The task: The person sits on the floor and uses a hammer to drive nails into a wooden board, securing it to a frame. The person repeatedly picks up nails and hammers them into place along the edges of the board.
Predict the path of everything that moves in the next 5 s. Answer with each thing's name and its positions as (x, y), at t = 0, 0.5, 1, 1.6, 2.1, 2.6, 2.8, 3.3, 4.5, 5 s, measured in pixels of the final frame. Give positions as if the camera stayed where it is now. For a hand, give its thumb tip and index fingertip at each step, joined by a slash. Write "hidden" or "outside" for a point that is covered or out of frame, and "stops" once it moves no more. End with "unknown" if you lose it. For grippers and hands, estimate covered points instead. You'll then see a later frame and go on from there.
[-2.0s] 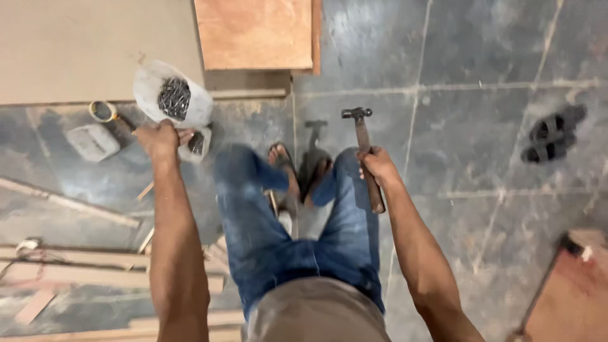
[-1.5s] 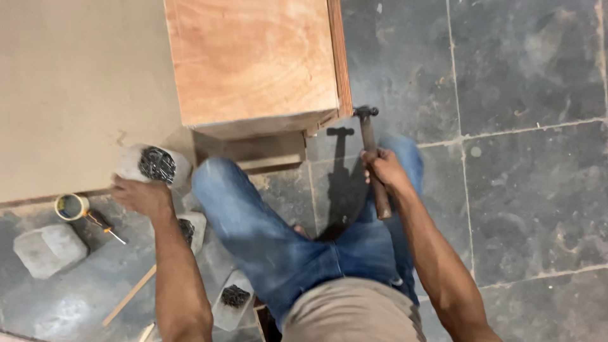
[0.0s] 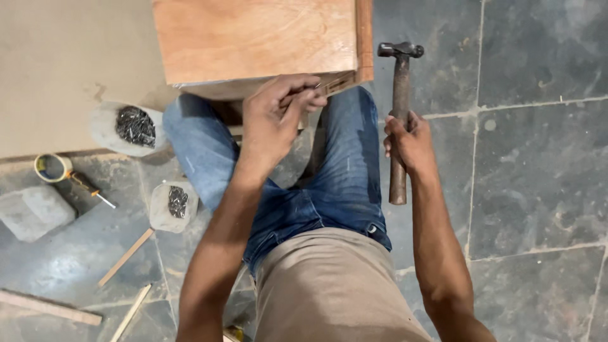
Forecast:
ball-peen hammer with wooden handle: (400, 112) (407, 114) (422, 104) (415, 101) (415, 101) (432, 88) (416, 86) (453, 90) (467, 60) (444, 52)
small steel nail: (314, 87) (348, 53) (338, 53) (334, 52) (335, 53) (335, 56) (334, 58) stops
left hand: (310, 94)/(314, 78) (348, 54)/(346, 49) (340, 56)/(338, 50) (338, 56)/(334, 50) (339, 57)/(335, 51) (337, 60)/(335, 52) (335, 59)/(332, 49) (334, 58)/(331, 51) (156, 3)/(188, 5) (166, 18)/(181, 27)
right hand: (388, 119)/(391, 121) (394, 126)/(397, 122) (408, 132)/(416, 123) (404, 138)/(417, 115) (406, 138)/(421, 114) (436, 136)/(451, 111) (429, 130)/(445, 109) (438, 140)/(453, 114) (448, 90)/(446, 85) (429, 84)/(431, 81)

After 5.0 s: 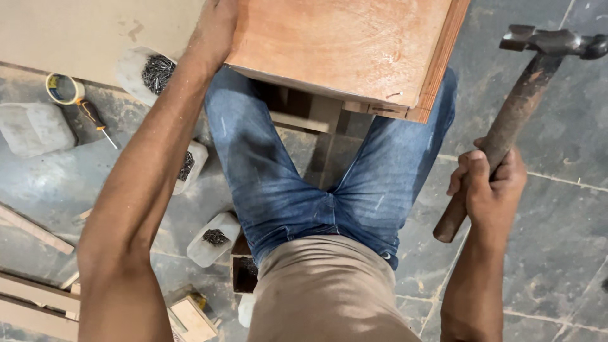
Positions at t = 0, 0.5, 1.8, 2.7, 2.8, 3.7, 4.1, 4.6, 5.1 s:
ball-peen hammer with wooden handle: (505, 123) (486, 124) (457, 141) (489, 179) (592, 292) (520, 184) (430, 148) (450, 165) (521, 267)
left hand: outside outside/(245, 5) outside/(273, 1) outside outside outside outside outside outside/(258, 11)
right hand: (479, 149)/(481, 145) (462, 145)/(466, 140) (462, 189)/(484, 172) (472, 220)/(481, 210) (494, 239)/(493, 229) (441, 199)/(464, 185) (436, 185)/(446, 177) (441, 198)/(449, 188) (443, 222)/(449, 223)

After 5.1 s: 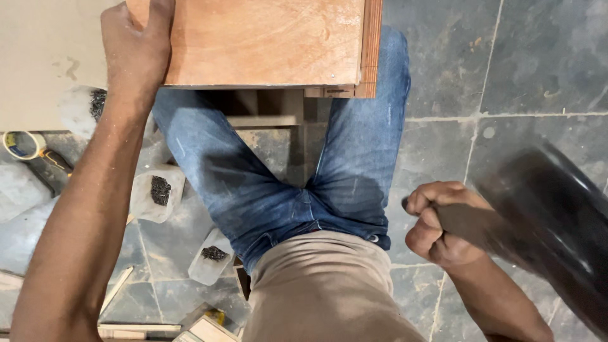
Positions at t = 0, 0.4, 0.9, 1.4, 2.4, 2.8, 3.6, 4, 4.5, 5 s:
ball-peen hammer with wooden handle: (494, 228) (388, 128) (384, 112) (395, 134) (374, 133) (370, 125) (345, 125) (342, 131) (326, 130) (298, 150)
small steel nail: hidden hidden hidden hidden hidden hidden hidden hidden (61, 132) (42, 98)
left hand: outside/(168, 23) outside/(163, 23) (188, 28)/outside (345, 96)/(321, 21) (149, 75)/outside (155, 45)/outside (78, 67)/(74, 58) (116, 118)/(115, 115) (71, 113)/(66, 124) (55, 95)/(56, 91)
right hand: (411, 197)/(416, 198) (390, 167)/(407, 145) (385, 148)/(401, 134) (391, 165)/(402, 153) (364, 164)/(374, 155) (358, 157)/(365, 149) (334, 155)/(340, 146) (329, 157)/(336, 146) (316, 156)/(320, 149) (288, 176)/(295, 173)

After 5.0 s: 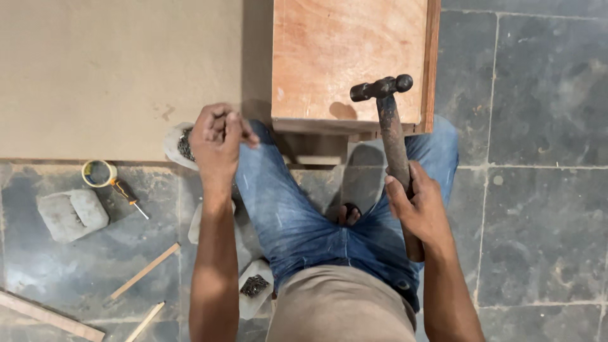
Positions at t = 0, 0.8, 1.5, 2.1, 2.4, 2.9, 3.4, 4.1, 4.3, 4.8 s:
ball-peen hammer with wooden handle: (396, 160) (414, 160) (397, 167) (383, 159) (382, 156) (378, 134) (386, 130) (366, 132) (399, 144) (376, 131)
small steel nail: (226, 116) (295, 106) (293, 104) (294, 104) (294, 103) (296, 107) (296, 107) (298, 107) (296, 110) (295, 112)
left hand: (235, 115)/(235, 112) (293, 110)/(292, 105) (293, 109)/(294, 103) (294, 109)/(294, 103) (295, 109)/(294, 103) (296, 112)/(295, 106) (295, 112)/(295, 106) (295, 111)/(293, 106) (294, 112)/(294, 107) (286, 122)/(281, 80)
right hand: (388, 178)/(390, 178) (406, 181)/(406, 176) (390, 187)/(390, 184) (378, 182)/(380, 177) (377, 180)/(378, 176) (384, 168)/(393, 152) (390, 167)/(400, 149) (375, 165)/(385, 147) (376, 174)/(379, 160) (373, 161)/(382, 153)

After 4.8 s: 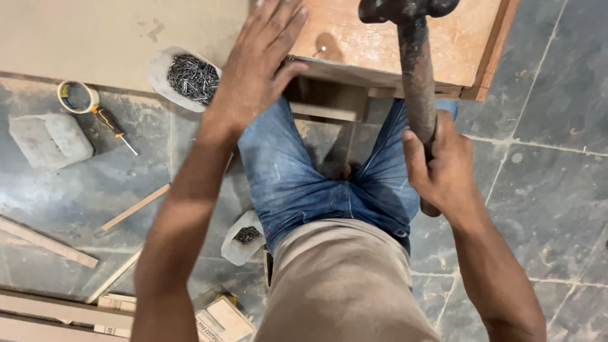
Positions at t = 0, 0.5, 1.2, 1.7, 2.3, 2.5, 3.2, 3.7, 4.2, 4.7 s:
ball-peen hammer with wooden handle: (420, 97) (414, 94) (454, 104) (393, 117) (401, 111) (414, 117) (451, 138) (497, 154) (436, 126) (539, 183)
left hand: (304, 67)/(304, 7) (300, 63)/(312, 18) (300, 62)/(310, 20) (296, 58)/(306, 22) (285, 53)/(306, 25) (290, 59)/(310, 29) (366, 79)/(397, 18) (445, 87)/(469, 20) (289, 65)/outside outside
right hand: (407, 135)/(420, 126) (404, 126)/(415, 121) (428, 131)/(449, 117) (398, 147)/(415, 134) (392, 147)/(410, 128) (400, 156)/(418, 143) (430, 172)/(441, 170) (473, 183)/(476, 183) (422, 160)/(432, 158) (461, 187)/(462, 174)

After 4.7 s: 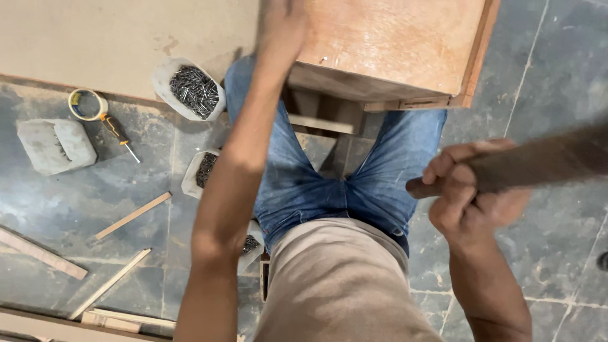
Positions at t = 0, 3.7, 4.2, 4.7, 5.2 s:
ball-peen hammer with wooden handle: (527, 163) (542, 57) hidden hidden hidden
left hand: outside (276, 48)/(272, 40) (272, 90)/(280, 77) (295, 86)/(292, 68) (340, 45)/outside
right hand: (459, 160)/(459, 149) (387, 55)/(409, 54) (333, 74)/(370, 33) (435, 96)/(483, 74) (447, 63)/(483, 46)

